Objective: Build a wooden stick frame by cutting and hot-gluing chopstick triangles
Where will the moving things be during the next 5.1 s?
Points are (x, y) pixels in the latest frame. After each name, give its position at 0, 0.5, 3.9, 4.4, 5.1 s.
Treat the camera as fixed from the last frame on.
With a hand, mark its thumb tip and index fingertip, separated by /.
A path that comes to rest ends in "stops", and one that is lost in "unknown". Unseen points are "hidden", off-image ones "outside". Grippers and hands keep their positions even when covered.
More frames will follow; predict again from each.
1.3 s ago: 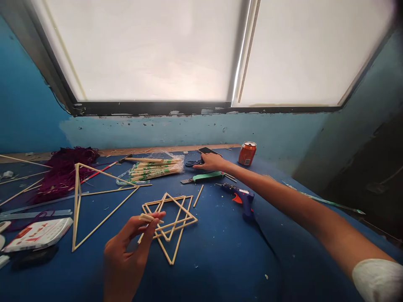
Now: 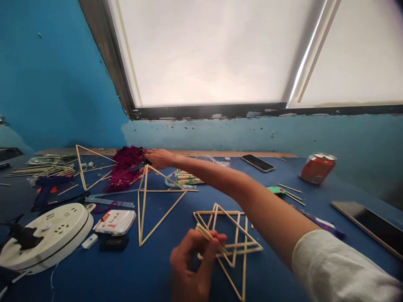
dark blue cutting pliers: (146, 160) (154, 178) stops
short wooden stick: (209, 237) (209, 236) (299, 263) (304, 249) (289, 254)
short wooden stick: (210, 240) (210, 239) (297, 264) (301, 251) (301, 270)
left hand: (220, 238)/(220, 243) (217, 236)/(216, 237) (298, 275)/(292, 265) (300, 257)/(293, 259) (296, 255)/(287, 246)
right hand: (142, 174)/(150, 163) (166, 140)/(163, 140) unknown

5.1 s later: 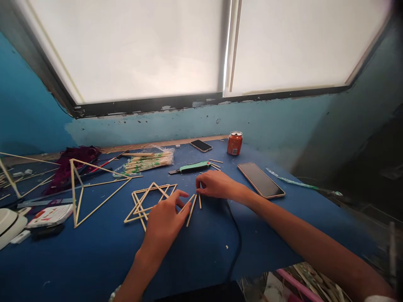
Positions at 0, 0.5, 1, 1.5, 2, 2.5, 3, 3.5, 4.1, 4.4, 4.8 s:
short wooden stick: (186, 203) (182, 204) (179, 212) (181, 206) (177, 211) (180, 210) (179, 209) (181, 209) stops
short wooden stick: (191, 211) (190, 212) (188, 217) (186, 217) (185, 224) (186, 225) (193, 220) stops
left hand: (188, 203)/(188, 199) (176, 212)/(180, 208) (171, 220)/(175, 222) (174, 220)/(178, 219) (171, 227)/(176, 222) (173, 225)/(179, 224) (173, 224)/(180, 221) (175, 223)/(181, 225) (177, 222)/(184, 220) (179, 223)/(185, 217) (180, 223)/(185, 216)
right hand: (199, 191)/(199, 191) (197, 194)/(196, 199) (189, 216)/(190, 220) (188, 215)/(188, 220) (187, 221)/(189, 226) (186, 224)/(187, 228) (195, 189)/(197, 192) (203, 204)/(207, 206) (202, 213)/(204, 218) (203, 214)/(204, 218) (208, 209)/(204, 212)

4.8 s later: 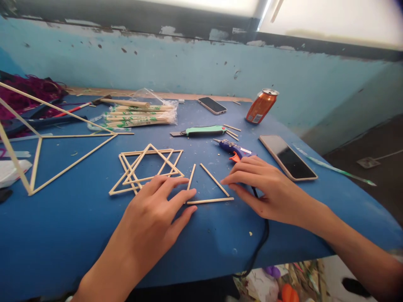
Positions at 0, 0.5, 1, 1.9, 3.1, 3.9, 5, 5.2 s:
wooden stick star frame: (148, 169) (148, 169) (148, 169) (148, 169) (144, 175) (133, 166) (122, 169) (122, 169)
left hand: (190, 202)/(196, 193) (193, 203)/(197, 200) (195, 196)/(198, 191) (178, 197)/(190, 190) (140, 215)/(141, 209) (102, 204)/(106, 187) (144, 231)/(155, 230) (149, 234)/(158, 231)
right hand: (232, 188)/(224, 190) (237, 200)/(229, 200) (238, 198)/(230, 199) (253, 188)/(243, 190) (262, 162)/(258, 161) (255, 164)/(251, 164) (253, 159)/(252, 174) (258, 158)/(262, 175)

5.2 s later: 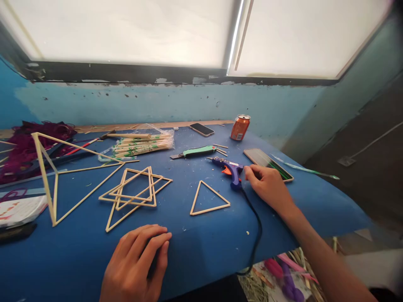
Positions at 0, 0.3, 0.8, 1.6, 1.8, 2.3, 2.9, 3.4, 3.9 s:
blue hot glue gun: (230, 169) (230, 169) (230, 169) (230, 169) (230, 169) (230, 169) (230, 167) (258, 160) (258, 175)
left hand: (165, 243)/(172, 239) (190, 230)/(196, 230) (256, 231)/(241, 242) (241, 233)/(244, 251) (237, 239)/(239, 249) (229, 238)/(235, 248) (172, 225)/(176, 234) (176, 234)/(181, 234) (191, 214)/(194, 213)
right hand: (243, 169)/(250, 182) (241, 172)/(256, 184) (220, 178)/(237, 204) (222, 175)/(236, 208) (220, 176)/(231, 207) (221, 173)/(230, 205) (227, 170)/(240, 179) (251, 170)/(254, 166) (254, 187)/(252, 192)

